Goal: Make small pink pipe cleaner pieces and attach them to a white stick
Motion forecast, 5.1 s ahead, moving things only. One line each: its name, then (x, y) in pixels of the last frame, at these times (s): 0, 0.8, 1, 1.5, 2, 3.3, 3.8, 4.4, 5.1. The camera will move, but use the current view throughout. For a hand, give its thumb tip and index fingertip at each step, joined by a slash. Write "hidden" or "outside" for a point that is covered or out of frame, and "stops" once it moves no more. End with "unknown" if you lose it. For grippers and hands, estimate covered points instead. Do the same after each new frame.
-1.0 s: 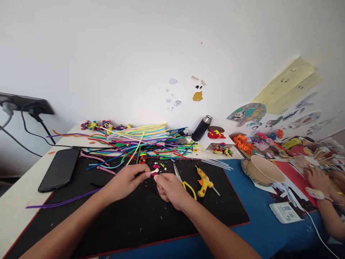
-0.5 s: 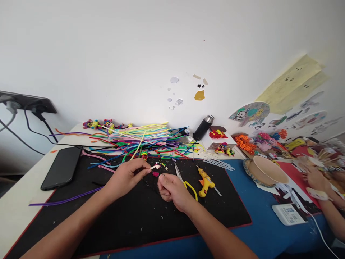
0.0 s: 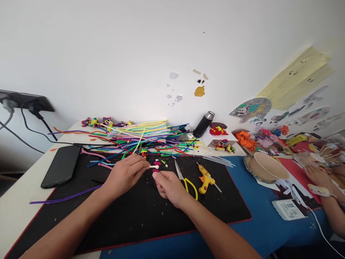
small white stick: (154, 167) (154, 168) (154, 169) (155, 169) (156, 168) (154, 163) (154, 164) (157, 168) (152, 160)
red lighter: hidden hidden hidden hidden hidden hidden (168, 182) (167, 181) (144, 187)
left hand: (148, 167)/(150, 167) (148, 168)/(151, 168) (148, 168)/(151, 168) (149, 169)/(152, 168) (149, 168)/(152, 168) (149, 165)/(150, 167) (151, 165)/(149, 169) (154, 169)/(152, 174) (149, 163)/(146, 169)
right hand: (152, 172)/(161, 185) (149, 176)/(162, 184) (149, 176)/(161, 184) (148, 177)/(160, 185) (150, 177)/(162, 184) (148, 178)/(159, 188) (165, 165)/(164, 179) (163, 164)/(163, 179) (138, 191)/(140, 189)

